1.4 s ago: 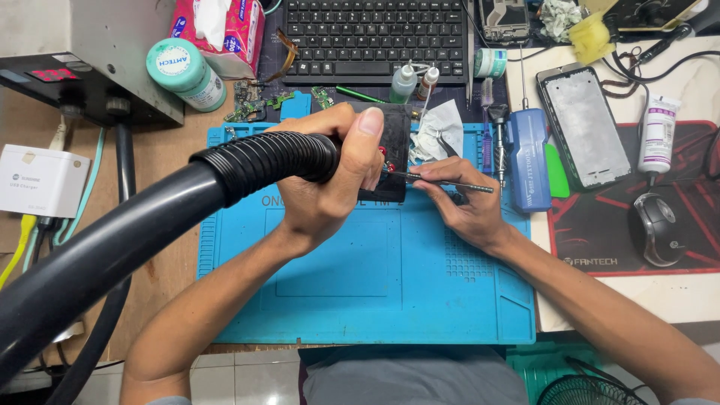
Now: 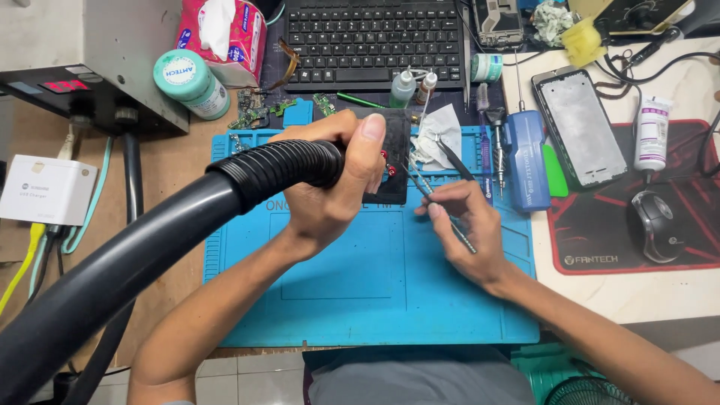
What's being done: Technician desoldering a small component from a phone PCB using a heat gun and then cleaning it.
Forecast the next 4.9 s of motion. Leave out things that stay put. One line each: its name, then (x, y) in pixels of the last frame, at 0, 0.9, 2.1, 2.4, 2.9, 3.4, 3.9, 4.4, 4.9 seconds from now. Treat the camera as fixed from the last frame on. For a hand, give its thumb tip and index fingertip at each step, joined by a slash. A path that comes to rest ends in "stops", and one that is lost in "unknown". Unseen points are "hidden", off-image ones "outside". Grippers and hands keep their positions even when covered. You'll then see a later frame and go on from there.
thin metal precision knife: (441, 211) (427, 217) stops
right hand: (434, 205)/(432, 201) (424, 218)/(419, 210) stops

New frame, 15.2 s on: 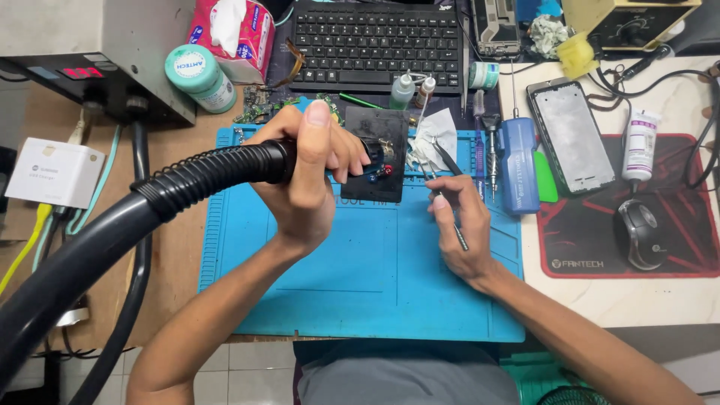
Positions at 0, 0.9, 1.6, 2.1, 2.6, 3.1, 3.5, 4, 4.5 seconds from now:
hot air gun with black hose: (270, 161) outside outside outside (13, 99) (14, 97) (20, 102) stops
thin metal precision knife: (450, 216) (354, 261) (162, 321) (226, 294) (274, 280) (276, 284) (248, 296) (255, 308) (358, 200)
left hand: (319, 108)/(325, 165) outside outside outside outside/(39, 107) outside/(46, 117) (5, 146)/(61, 126) (113, 140)/(150, 160) (217, 110)/(241, 139)
right hand: (442, 198)/(431, 187) (335, 276)/(330, 264) (169, 325)/(142, 314) (239, 264)/(225, 281) (277, 280)/(247, 262) (279, 274)/(252, 273) (246, 295)/(236, 273) (252, 312)/(231, 287) (368, 213)/(352, 202)

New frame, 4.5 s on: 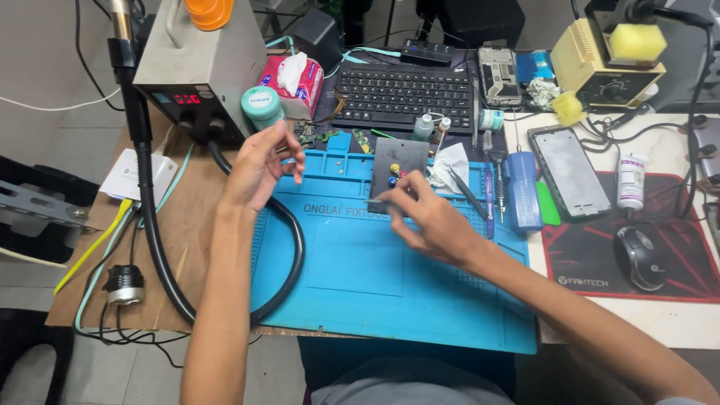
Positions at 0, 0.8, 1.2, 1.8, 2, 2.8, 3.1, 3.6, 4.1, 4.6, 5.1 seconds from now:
thin metal precision knife: (385, 201) (474, 170) (465, 172) (459, 169) (466, 196) (465, 197) (469, 198) (467, 194) (471, 174) (455, 176) (440, 184)
black tweezers: (468, 194) hidden hidden hidden (459, 178) (478, 191) (484, 192) hidden hidden hidden (503, 166)
crumpled white tissue: (448, 169) (448, 169) (448, 169) (448, 169) (448, 169) (460, 162) (473, 156) (462, 159) (468, 151) stops
left hand: (285, 123)/(298, 147) (375, 101)/(379, 118) (374, 121)/(378, 134) (389, 150)/(402, 139) (387, 148)/(402, 139) (389, 149)/(403, 139) (390, 148)/(403, 139) (390, 147)/(404, 140) (391, 148)/(404, 139) (391, 159)/(403, 143) (393, 163)/(403, 146)
right hand: (392, 213)/(380, 202) (465, 173)/(465, 155) (457, 184)/(457, 176) (464, 187)/(457, 182) (482, 194)/(462, 194) (479, 188)/(470, 185) (487, 185)/(477, 179) (480, 199)/(466, 192) (468, 179)/(461, 169) (465, 182)/(461, 174) (451, 189)/(448, 184)

